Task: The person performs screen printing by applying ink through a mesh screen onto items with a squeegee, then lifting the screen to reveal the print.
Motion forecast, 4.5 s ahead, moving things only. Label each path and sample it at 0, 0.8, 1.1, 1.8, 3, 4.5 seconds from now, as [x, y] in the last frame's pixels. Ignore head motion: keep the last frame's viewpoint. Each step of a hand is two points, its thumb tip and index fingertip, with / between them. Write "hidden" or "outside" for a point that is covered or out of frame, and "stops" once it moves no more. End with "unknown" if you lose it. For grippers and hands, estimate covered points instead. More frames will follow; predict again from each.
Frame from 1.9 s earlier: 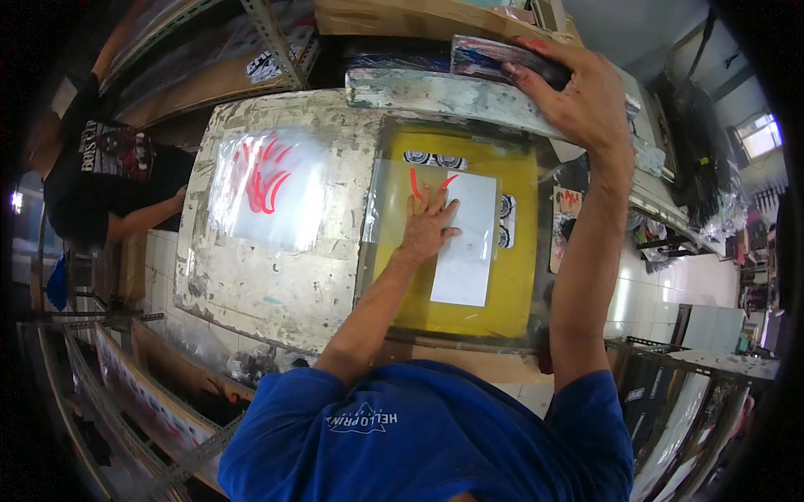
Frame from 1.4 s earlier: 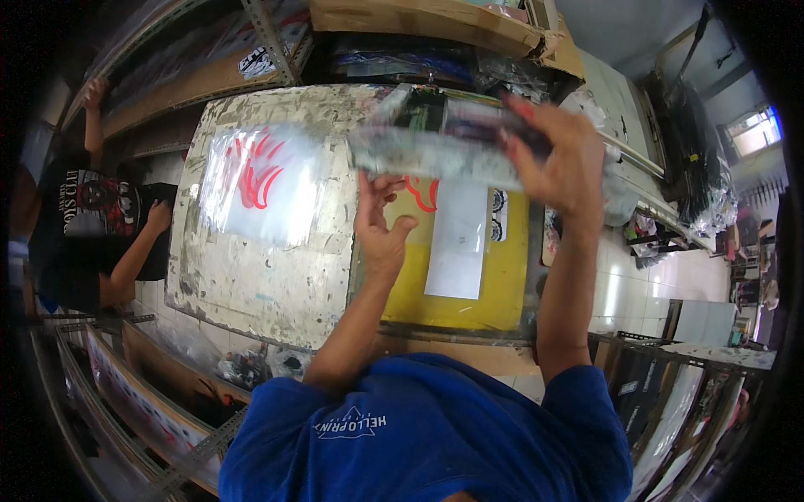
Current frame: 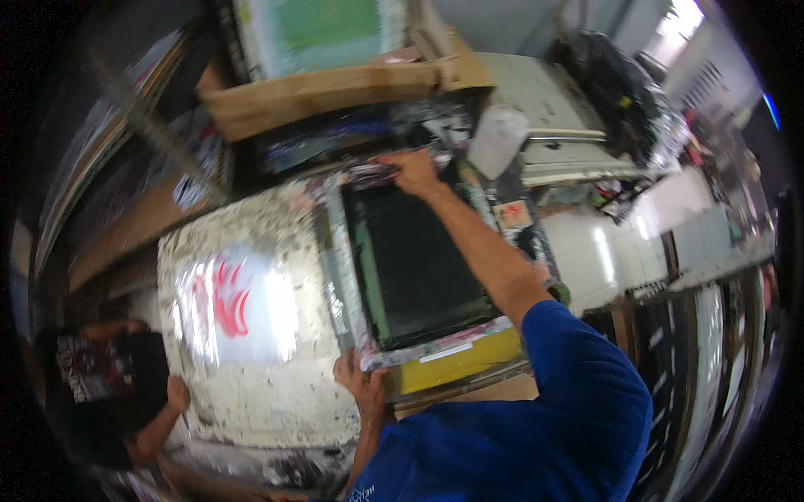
screen printing frame: [417, 261] [444, 209] [455, 211] [426, 230] [400, 232] [396, 221]
ink-stained squeegee: [392, 169] [468, 249] [464, 223] [396, 207] [409, 175] [394, 175]
clear plastic bag with red design: hidden hidden hidden hidden [240, 307] [385, 270]
left hand: [381, 368]/[360, 353] [358, 308]/[345, 293] [347, 295]/[333, 279] [364, 312]/[349, 314] [274, 330]/[261, 325] [422, 294]/[407, 268]
right hand: [395, 175]/[378, 160] [387, 297]/[405, 267] [375, 279]/[386, 243] [389, 233]/[394, 185] [419, 190]/[413, 146] [399, 192]/[402, 142]

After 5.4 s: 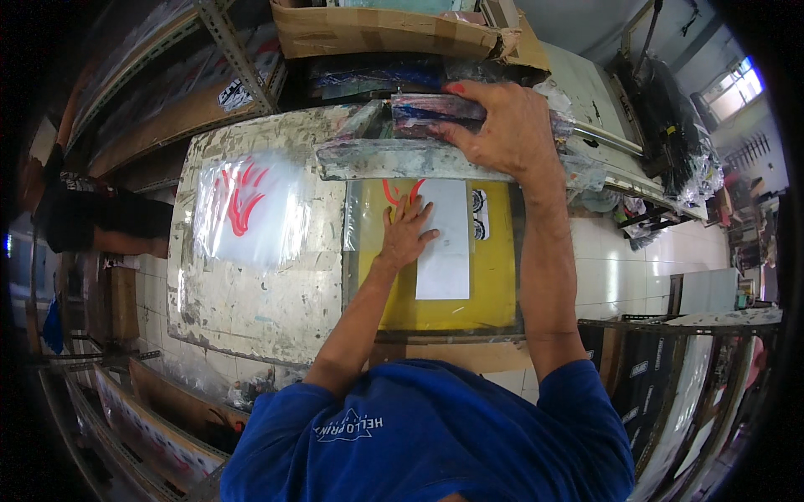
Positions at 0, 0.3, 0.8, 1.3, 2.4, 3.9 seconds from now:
screen printing frame: [446, 153] [445, 173] [441, 199] [434, 202] [445, 115] [429, 91]
ink-stained squeegee: [450, 115] [447, 196] [446, 255] [447, 133] [450, 76] [456, 55]
clear plastic bag with red design: [404, 216] [387, 219] [356, 226] [356, 226] [405, 211] [113, 164]
left hand: [436, 232]/[427, 203] [394, 249]/[364, 223] [391, 295]/[366, 273] [389, 300]/[365, 277] [352, 233]/[328, 224] [281, 243]/[278, 240]
right hand: [446, 130]/[458, 92] [449, 202]/[452, 167] [446, 266]/[430, 233] [449, 138]/[437, 117] [467, 88]/[459, 53] [476, 63]/[471, 35]

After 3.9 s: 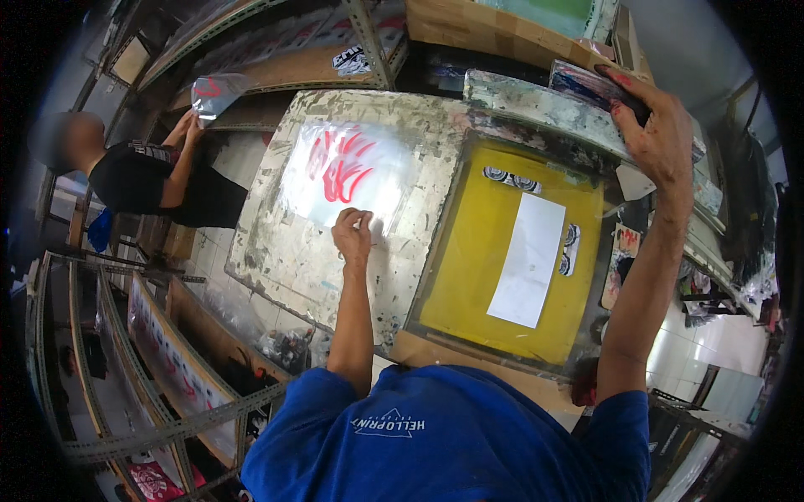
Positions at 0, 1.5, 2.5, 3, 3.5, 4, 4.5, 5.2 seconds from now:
screen printing frame: [565, 119] [575, 123] [539, 220] [535, 221] [540, 222] [572, 194] [585, 124] [584, 119]
ink-stained squeegee: [598, 92] [590, 91] [531, 269] [558, 155] [561, 177] [583, 175] [594, 88] [604, 88]
clear plastic bag with red design: [344, 183] [495, 226] [451, 216] [451, 216] [451, 216] [451, 216] [512, 228] [352, 216]
left hand: [369, 218]/[368, 214] [531, 258]/[540, 228] [460, 302]/[445, 270] [458, 303]/[446, 272] [459, 300]/[442, 270] [463, 210]/[440, 179] [457, 239]/[452, 237] [297, 246]/[279, 253]
right hand: [615, 106]/[614, 76] [609, 103]/[606, 72] [526, 278]/[522, 243] [558, 161]/[552, 136] [561, 186]/[564, 159] [586, 199]/[590, 154] [608, 104]/[611, 76] [609, 98]/[606, 68]

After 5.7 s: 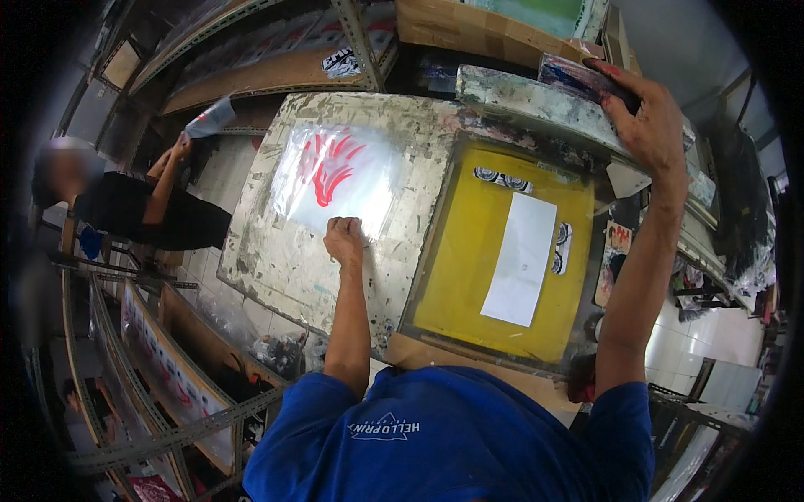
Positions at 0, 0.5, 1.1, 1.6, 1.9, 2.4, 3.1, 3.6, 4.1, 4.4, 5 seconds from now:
screen printing frame: [559, 110] [563, 111] [573, 115] [569, 118] [566, 123] [536, 215] [526, 222] [525, 222] [553, 197] [574, 152] [564, 129]
ink-stained squeegee: [588, 82] [588, 84] [582, 82] [581, 84] [578, 88] [538, 262] [544, 177] [546, 154] [571, 195] [587, 111] [584, 96]
clear plastic bag with red design: [334, 183] [383, 211] [486, 227] [491, 227] [488, 225] [440, 221] [440, 221] [440, 221] [440, 221] [492, 226] [416, 200]
left hand: [360, 223]/[353, 217] [421, 230]/[419, 222] [515, 267]/[525, 240] [522, 266]/[532, 238] [526, 255]/[530, 222] [462, 293]/[438, 250] [454, 305]/[438, 272] [453, 304]/[434, 273] [453, 216]/[431, 188] [443, 242]/[431, 230] [363, 221]/[367, 231]
right hand: [606, 97]/[607, 75] [606, 94]/[603, 67] [602, 94]/[604, 66] [600, 96]/[602, 69] [598, 103]/[598, 71] [530, 264]/[526, 239] [543, 187]/[537, 158] [553, 164]/[552, 139] [576, 213]/[578, 168] [597, 126]/[597, 93] [606, 112]/[607, 79]

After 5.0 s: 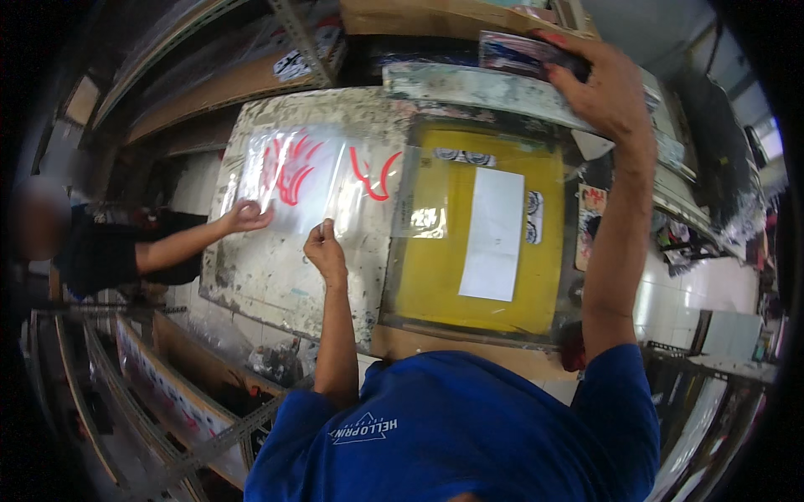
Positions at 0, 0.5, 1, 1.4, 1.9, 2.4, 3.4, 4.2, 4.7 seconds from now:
screen printing frame: [515, 93] [507, 93] [509, 89] [521, 90] [522, 98] [518, 100] [501, 194] [496, 194] [505, 191]
ink-stained squeegee: [533, 56] [541, 56] [540, 53] [546, 57] [534, 58] [533, 61] [502, 257] [508, 114] [510, 206]
clear plastic bag with red design: [379, 188] [232, 170] [232, 170] hidden hidden hidden hidden hidden hidden
clear plastic bag with red design: hidden [302, 185] [302, 184] [408, 208] [458, 209] [458, 206] [408, 207] stops
left hand: [329, 217]/[335, 227] [319, 214]/[304, 204] [328, 210]/[323, 211] [431, 232]/[419, 211] [480, 228]/[478, 198] [482, 223]/[478, 192] [432, 283]/[412, 252] [430, 290]/[409, 263] [423, 272]/[401, 244]
right hand: [558, 69]/[556, 36] [562, 69]/[561, 37] [559, 67]/[553, 37] [555, 66]/[550, 34] [550, 68]/[551, 37] [550, 71]/[549, 42] [492, 263]/[485, 233] [508, 117]/[495, 97] [523, 211]/[513, 177]

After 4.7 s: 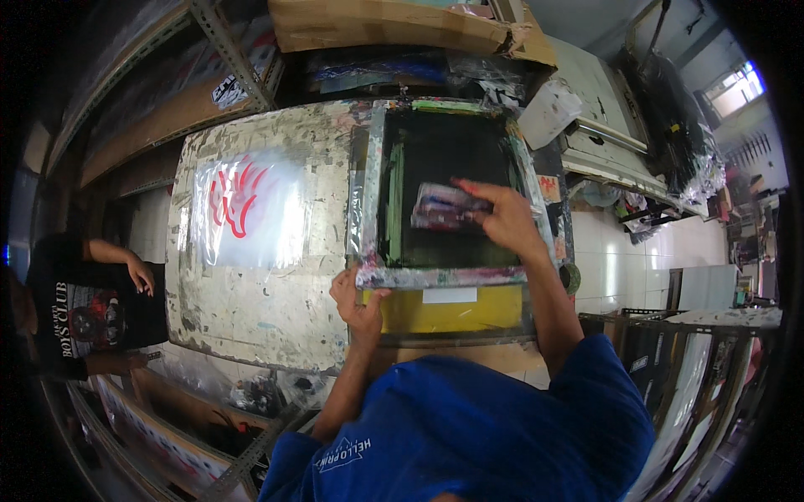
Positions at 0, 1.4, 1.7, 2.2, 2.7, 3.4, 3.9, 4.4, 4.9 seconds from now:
screen printing frame: [452, 195] [454, 81] [461, 90] [446, 83] [458, 86] [457, 89] [459, 96] [465, 141] [445, 197]
ink-stained squeegee: [459, 210] [462, 41] [483, 52] [474, 47] [465, 48] [464, 46] [464, 53] [469, 100] [461, 258]
clear plastic bag with red design: [357, 223] [279, 242] [208, 266] [208, 266] [208, 266] hidden hidden hidden hidden
clear plastic bag with red design: hidden hidden [242, 219] [257, 231] [374, 240] [411, 215] stops
left hand: [382, 287]/[356, 264] [247, 282]/[242, 284] [268, 264]/[255, 258] [292, 246]/[290, 243] [407, 262]/[394, 240] [436, 246]/[432, 220] [439, 243]/[434, 217] [435, 229]/[412, 193] [397, 292]/[364, 269]
right hand: [473, 212]/[458, 180] [485, 49]/[486, 22] [497, 61]/[499, 31] [492, 57]/[495, 29] [485, 57]/[485, 27] [487, 50]/[486, 24] [488, 58]/[487, 30] [478, 117]/[481, 80] [455, 261]/[443, 233]

